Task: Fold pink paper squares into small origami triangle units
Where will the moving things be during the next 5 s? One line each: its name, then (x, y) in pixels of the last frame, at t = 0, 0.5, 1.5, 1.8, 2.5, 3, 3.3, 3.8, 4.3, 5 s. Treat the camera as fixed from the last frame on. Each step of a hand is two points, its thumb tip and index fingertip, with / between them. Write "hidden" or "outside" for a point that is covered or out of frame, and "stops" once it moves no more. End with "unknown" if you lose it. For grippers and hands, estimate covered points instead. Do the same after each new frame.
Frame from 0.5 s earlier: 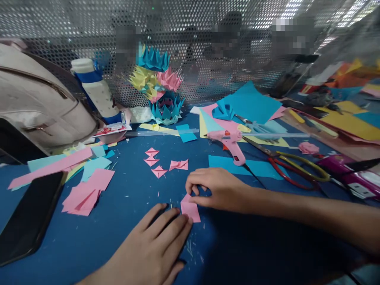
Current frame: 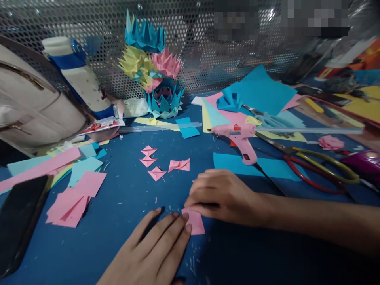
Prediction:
small pink paper piece: (194, 221) (195, 220) (194, 223) (193, 224) (194, 227) (196, 226) (195, 227) (196, 235) (194, 223) (198, 227)
left hand: (185, 268)/(191, 231) (183, 265)/(188, 228) (182, 274)/(191, 232) (180, 274)/(191, 235) (182, 272)/(190, 235) (180, 251)/(194, 236) (189, 217)/(189, 219) (194, 221)/(185, 223) (193, 218)/(184, 221) (193, 226)/(196, 228)
right hand: (190, 206)/(188, 206) (198, 202)/(193, 207) (194, 205)/(199, 207) (192, 208)/(194, 207) (197, 224)/(207, 218) (201, 216)/(205, 220) (199, 212)/(197, 212) (202, 225)/(200, 220) (199, 217)/(201, 214) (205, 219)/(199, 219)

